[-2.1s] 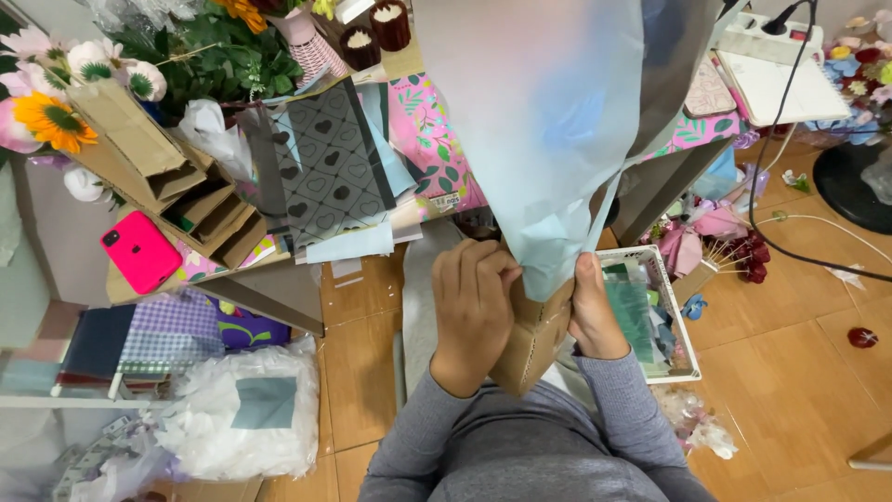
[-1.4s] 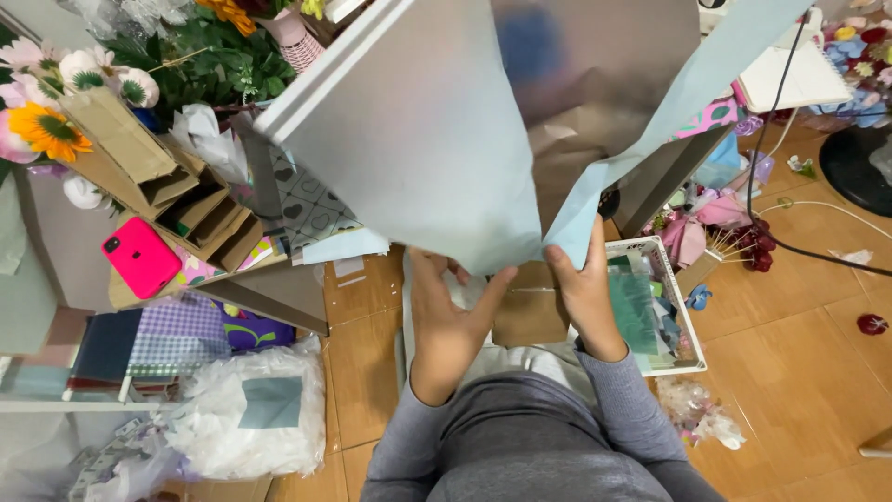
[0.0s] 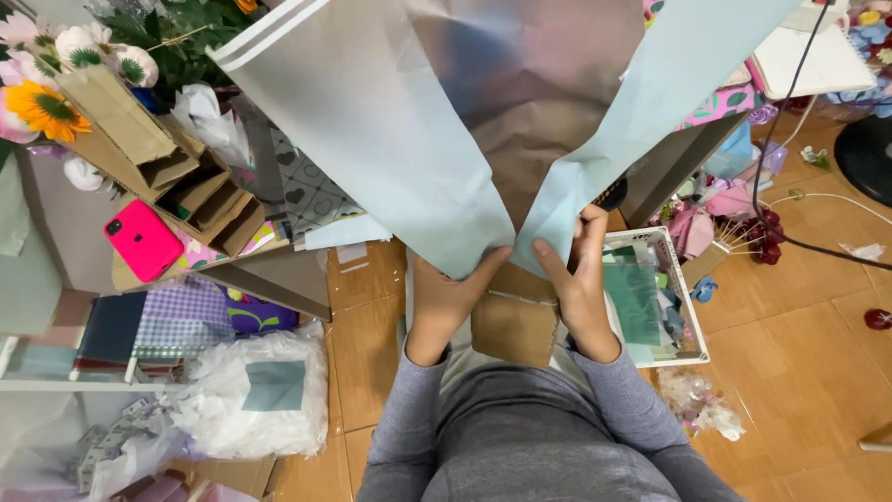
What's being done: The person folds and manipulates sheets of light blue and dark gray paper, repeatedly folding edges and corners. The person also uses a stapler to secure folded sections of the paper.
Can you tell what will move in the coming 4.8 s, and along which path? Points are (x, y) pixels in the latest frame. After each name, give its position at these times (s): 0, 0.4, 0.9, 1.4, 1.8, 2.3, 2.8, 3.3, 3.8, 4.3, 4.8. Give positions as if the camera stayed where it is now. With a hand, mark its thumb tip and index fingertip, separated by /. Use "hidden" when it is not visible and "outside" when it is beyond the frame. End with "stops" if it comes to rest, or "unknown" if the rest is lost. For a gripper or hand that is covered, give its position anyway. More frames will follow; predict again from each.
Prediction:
cardboard holder with satin roses: (516, 307) (513, 312) (515, 313) (516, 308) (510, 314) (516, 289) (499, 274) (500, 276) (530, 238) (515, 227) (505, 224)
light blue wrapping paper: (390, 139) (397, 151) (389, 153) (390, 153) (413, 140) (399, 120) (381, 129) (355, 124) (365, 130) (375, 141) (376, 152)
dark gray translucent paper: (527, 98) (527, 104) (525, 98) (524, 99) (535, 93) (524, 64) (450, 73) (438, 76) (432, 74) (400, 79) (372, 83)
left hand: (517, 246)/(472, 215) (508, 245)/(462, 212) (514, 248)/(467, 218) (514, 251)/(471, 223) (515, 262)/(476, 222) (528, 242)/(485, 206) (484, 213)/(469, 192) (473, 215)/(462, 192) (485, 224)/(474, 195) (473, 195)/(446, 165) (467, 182)/(430, 149)
right hand: (542, 241)/(567, 217) (531, 233)/(564, 214) (536, 229)/(568, 212) (536, 230)/(570, 210) (534, 226)/(563, 211) (522, 191)/(557, 189) (473, 253)/(528, 170) (483, 247)/(538, 169) (493, 243)/(557, 163) (490, 248)/(540, 168) (487, 252)/(529, 174)

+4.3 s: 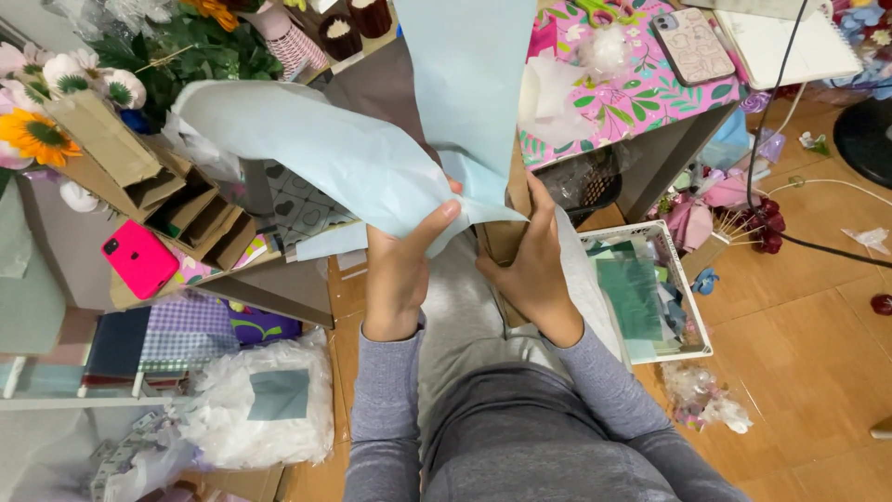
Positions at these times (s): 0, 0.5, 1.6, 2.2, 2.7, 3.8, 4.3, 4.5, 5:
cardboard holder with satin roses: (509, 230) (498, 228) (502, 212) (514, 245) (507, 202) (488, 230) (495, 261) (494, 275) (511, 312)
light blue wrapping paper: (362, 153) (364, 163) (434, 136) (366, 223) (267, 265) (176, 210) (265, 241) (308, 257) (405, 292)
dark gray translucent paper: (383, 91) (356, 95) (385, 144) (417, 125) (377, 179) (368, 187) (383, 166) (394, 151) (434, 94)
left hand: (462, 202)/(435, 173) (456, 189)/(419, 158) (352, 196)/(333, 160) (208, 246)/(195, 176) (52, 303)/(82, 194) (45, 239)/outside unknown
right hand: (484, 252)/(530, 171) (482, 256)/(520, 176) (474, 258)/(522, 175) (500, 252)/(546, 174) (488, 265)/(532, 193) (495, 271)/(523, 199) (499, 274)/(510, 211) (502, 267)/(500, 205) (518, 222)/(538, 177)

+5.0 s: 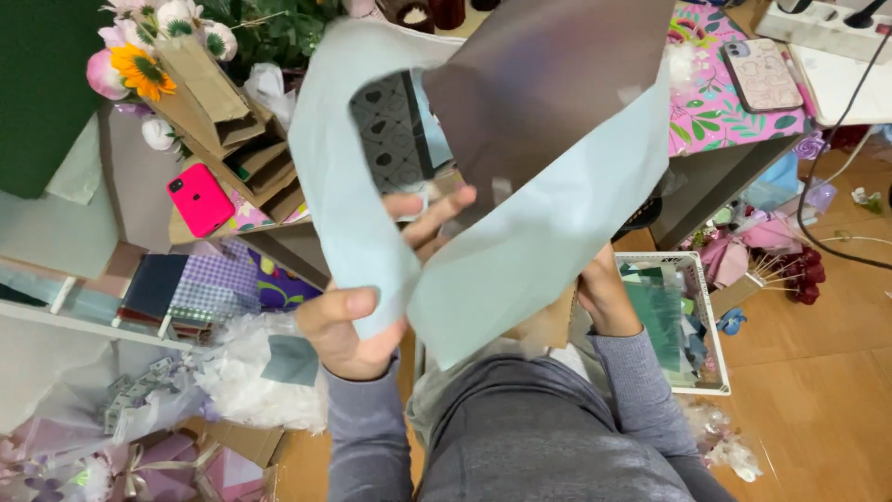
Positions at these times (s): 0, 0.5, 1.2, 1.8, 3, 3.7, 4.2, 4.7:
cardboard holder with satin roses: (546, 321) (569, 153) (631, 132) (616, 136) (620, 141) (598, 135) (514, 117) (516, 126)
light blue wrapping paper: (460, 279) (390, 276) (379, 298) (523, 394) (531, 405) (487, 390) (476, 363) (476, 351)
dark gray translucent paper: (544, 91) (484, 226) (530, 239) (520, 253) (500, 279) (405, 272) (404, 278) (439, 258)
left hand: (368, 294)/(421, 195) (355, 269)/(417, 238) (329, 300)/(326, 282) (515, 181)/(485, 137) (492, 249)/(477, 247) (389, 253)/(366, 256) (391, 266)/(374, 270) (427, 240)/(417, 244)
right hand: (570, 232)/(591, 194) (552, 215)/(601, 168) (596, 200)/(675, 143) (570, 220)/(675, 141) (588, 208)/(682, 144) (603, 165)/(655, 104) (518, 128)/(535, 83) (522, 128)/(547, 94)

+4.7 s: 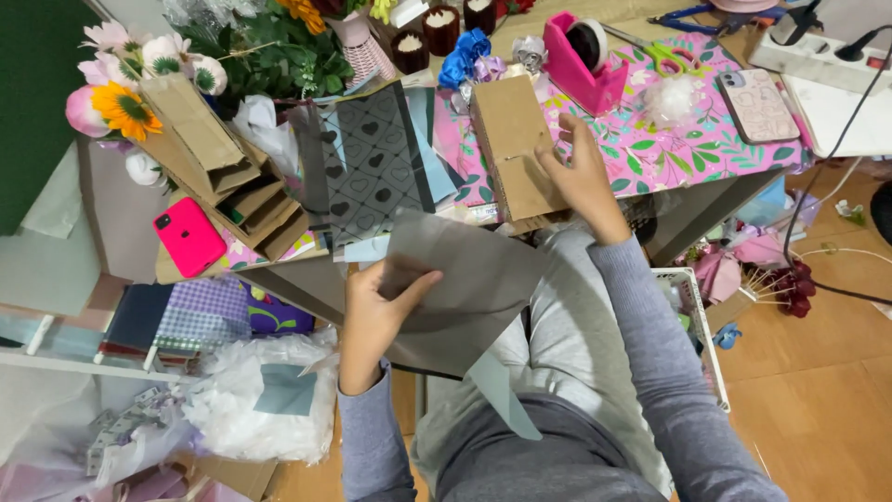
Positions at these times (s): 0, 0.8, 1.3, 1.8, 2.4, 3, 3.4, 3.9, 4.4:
light blue wrapping paper: (502, 395) (580, 460) (663, 460) (522, 281) (451, 351) (432, 372) (431, 351) (437, 320) (451, 318)
dark gray translucent paper: (457, 293) (568, 338) (599, 337) (573, 325) (560, 324) (550, 324) (541, 320) (546, 318) (556, 318)
left hand: (444, 275)/(434, 279) (542, 326)/(510, 322) (626, 360)/(626, 339) (599, 348)/(590, 339) (614, 330)/(602, 317) (599, 335)/(570, 305) (584, 329)/(554, 305) (586, 331)/(531, 355) (588, 328)/(585, 347)
right hand: (535, 153)/(558, 117) (633, 297)/(634, 297) (650, 360)/(648, 353) (623, 368)/(618, 373) (630, 344)/(631, 347) (639, 333)/(632, 336) (692, 325)/(675, 324) (759, 93)/(756, 101) (670, 112)/(682, 88)

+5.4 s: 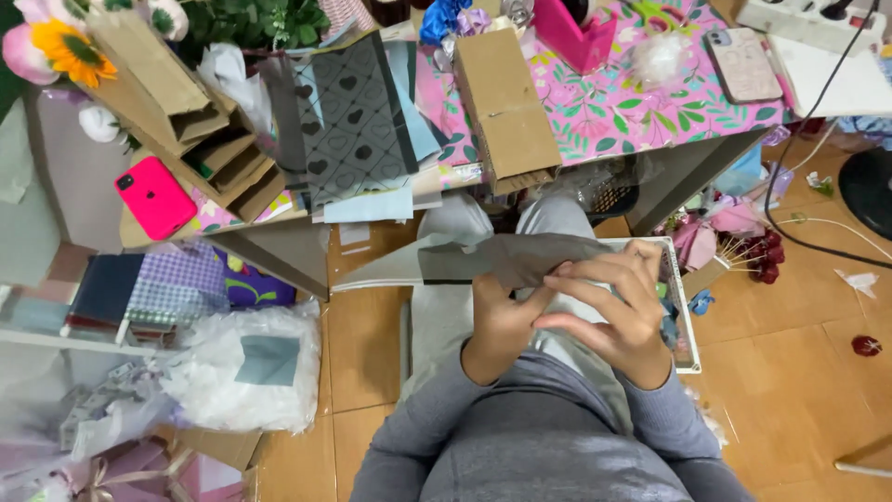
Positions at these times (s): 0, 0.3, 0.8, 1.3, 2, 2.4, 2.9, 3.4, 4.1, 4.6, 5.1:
light blue wrapping paper: (383, 271) (382, 289) (406, 330) (404, 307) (419, 344) (372, 309) (417, 273) (426, 280) (403, 343) (387, 298) (381, 343)
dark gray translucent paper: (509, 259) (501, 270) (525, 260) (515, 282) (510, 297) (508, 259) (532, 254) (532, 240) (521, 284) (525, 249) (497, 237)
left hand: (566, 265)/(560, 264) (554, 283)/(555, 278) (538, 279)/(556, 251) (543, 288)/(568, 279) (556, 283)/(571, 267) (548, 271)/(581, 260) (565, 265)/(598, 269) (560, 241)/(592, 243) (571, 326)/(569, 294) (510, 260)/(544, 263) (507, 266)/(532, 233)
right hand: (535, 317)/(546, 285) (549, 289)/(547, 289) (543, 296)/(537, 302) (561, 271)/(565, 269) (574, 248)/(571, 249) (704, 114)/(701, 111) (668, 16)/(669, 18) (637, 98)/(634, 93) (580, 238)/(562, 242) (574, 264)/(564, 234) (543, 293)/(544, 290)

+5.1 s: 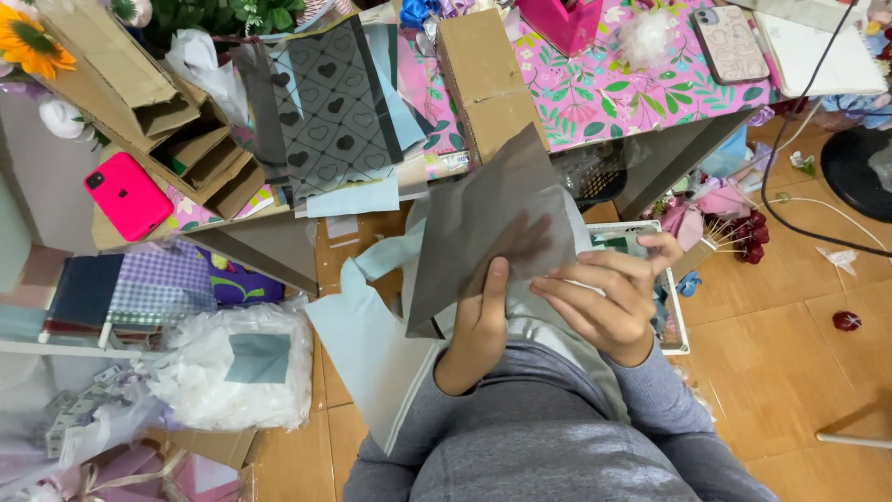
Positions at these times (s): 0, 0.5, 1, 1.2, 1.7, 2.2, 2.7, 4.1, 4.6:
light blue wrapping paper: (374, 342) (366, 373) (367, 358) (372, 343) (406, 306) (428, 285) (412, 272) stops
dark gray translucent paper: (488, 230) (486, 239) (476, 237) (480, 237) (512, 258) (518, 247) (534, 241) (532, 281) (509, 300)
left hand: (499, 259)/(523, 225) (496, 270)/(504, 240) (492, 282)/(479, 258) (494, 275)/(494, 260) (516, 303)/(522, 283) (523, 268)/(544, 232) (552, 297)/(553, 268) (530, 196)/(537, 206) (530, 214)/(539, 218)
right hand: (536, 285)/(537, 282) (549, 262)/(552, 264) (690, 192)/(689, 193) (714, 146)/(701, 141) outside (616, 80)/(631, 49) (588, 181)/(573, 173) (535, 194)/(542, 186) (543, 224)/(547, 234)

